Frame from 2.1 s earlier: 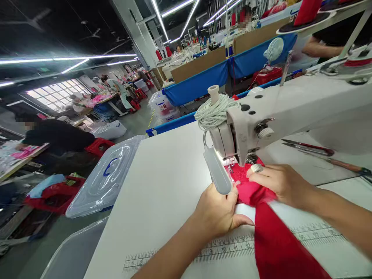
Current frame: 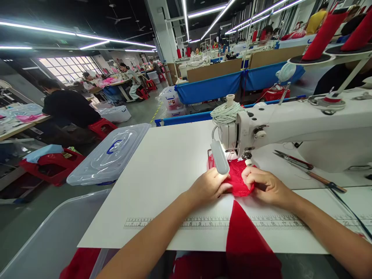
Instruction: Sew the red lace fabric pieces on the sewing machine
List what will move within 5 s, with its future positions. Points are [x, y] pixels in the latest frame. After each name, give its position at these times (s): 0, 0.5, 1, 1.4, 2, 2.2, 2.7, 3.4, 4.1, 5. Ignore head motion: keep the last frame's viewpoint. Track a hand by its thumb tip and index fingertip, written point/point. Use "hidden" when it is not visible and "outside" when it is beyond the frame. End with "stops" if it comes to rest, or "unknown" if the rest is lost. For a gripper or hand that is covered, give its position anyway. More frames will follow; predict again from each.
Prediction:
red lace fabric piece: [237, 177] [239, 177] [238, 170] [241, 170] [240, 164] [239, 164] [240, 164] [242, 168] [239, 178] [240, 179]
left hand: [229, 185]/[226, 182] [231, 187]/[228, 191] unknown
right hand: [248, 187]/[253, 193] [241, 188]/[235, 178] [254, 169]/[245, 167] [257, 167]/[250, 165] [261, 159]/[254, 164] [262, 159]/[255, 165] [263, 157]/[256, 163] [254, 165]/[251, 164] [247, 172]/[246, 180] [250, 171]/[246, 178]

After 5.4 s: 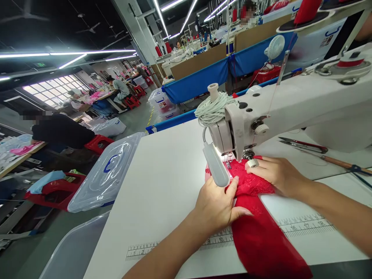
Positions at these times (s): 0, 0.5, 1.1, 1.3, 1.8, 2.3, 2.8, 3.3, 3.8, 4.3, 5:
red lace fabric piece: [246, 179] [247, 179] [246, 181] [245, 182] [238, 180] [243, 180] [238, 182] [241, 176] [243, 174] [244, 171] [244, 168]
left hand: [256, 216]/[236, 178] [255, 216]/[238, 178] [243, 195]/[238, 181] [240, 200]/[229, 206] [215, 190]/[224, 184] [224, 188]/[234, 185] [223, 204]/[233, 201] [227, 181]/[226, 187] [230, 186]/[226, 185] [229, 179]/[220, 181] [226, 175]/[221, 180]
right hand: [255, 173]/[251, 176] [249, 182]/[240, 170] [246, 191]/[247, 184] [246, 199]/[244, 185] [246, 193]/[244, 183] [247, 191]/[244, 184] [245, 193]/[243, 184] [251, 180]/[250, 184] [251, 174]/[243, 174] [254, 168]/[254, 172] unknown

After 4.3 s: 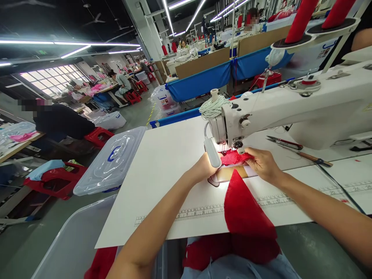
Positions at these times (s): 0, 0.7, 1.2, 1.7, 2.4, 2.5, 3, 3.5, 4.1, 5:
red lace fabric piece: [234, 158] [234, 156] [233, 157] [236, 154] [235, 159] [234, 163] [233, 165] stops
left hand: [222, 165]/[214, 165] [220, 162]/[215, 165] [228, 168]/[215, 164] [225, 164]/[215, 164] [220, 164]/[221, 170] [220, 165]/[222, 172] [224, 169]/[224, 173] [235, 191]/[226, 170] [239, 196]/[228, 169] [237, 194]/[228, 168]

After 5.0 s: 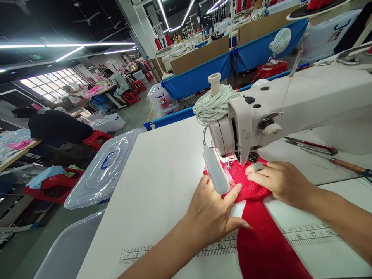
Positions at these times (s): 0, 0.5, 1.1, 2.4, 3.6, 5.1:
red lace fabric piece: [243, 181] [243, 182] [244, 181] [243, 178] [242, 171] [242, 172]
left hand: [255, 230]/[238, 185] [252, 228]/[237, 184] [251, 223]/[237, 180] [254, 224]/[235, 179] [223, 175]/[230, 178] [233, 180]/[226, 185]
right hand: [260, 174]/[253, 182] [259, 175]/[251, 181] [260, 175]/[250, 179] [269, 174]/[253, 179] [256, 175]/[251, 180] [256, 173]/[257, 182]

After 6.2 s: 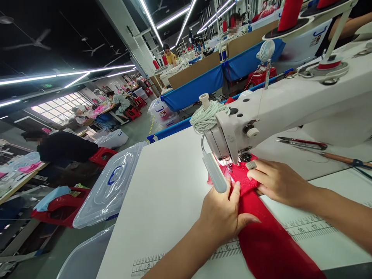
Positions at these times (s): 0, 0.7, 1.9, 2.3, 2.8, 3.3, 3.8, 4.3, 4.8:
red lace fabric piece: [241, 175] [240, 175] [235, 168] [234, 172] [235, 174] [237, 175] stops
left hand: [260, 225]/[238, 183] [257, 216]/[235, 179] [230, 182]/[234, 174] [230, 181]/[236, 186] [232, 184]/[232, 193] [230, 190]/[233, 201] [255, 221]/[240, 192] [258, 223]/[239, 191] [259, 223]/[239, 189]
right hand: [261, 177]/[259, 185] [259, 174]/[256, 181] [245, 172]/[244, 176] [244, 178]/[240, 176] [243, 183]/[235, 177] [254, 179]/[245, 183] [254, 180]/[252, 186] [254, 179]/[243, 179] [252, 179]/[246, 182]

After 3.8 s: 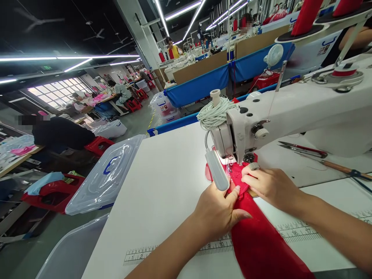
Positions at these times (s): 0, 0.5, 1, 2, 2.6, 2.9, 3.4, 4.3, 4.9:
left hand: [252, 220]/[238, 192] [255, 222]/[237, 190] [256, 223]/[237, 189] [255, 223]/[236, 189] [254, 222]/[237, 186] [256, 223]/[238, 185] [256, 223]/[237, 187] [252, 218]/[236, 183] [248, 211]/[234, 182]
right hand: [253, 181]/[251, 187] [253, 180]/[242, 180] [251, 180]/[245, 182] [251, 179]/[242, 184] [248, 182]/[250, 191] [250, 180]/[252, 191] [247, 183]/[248, 190] [246, 180]/[243, 184] [247, 177]/[241, 181]

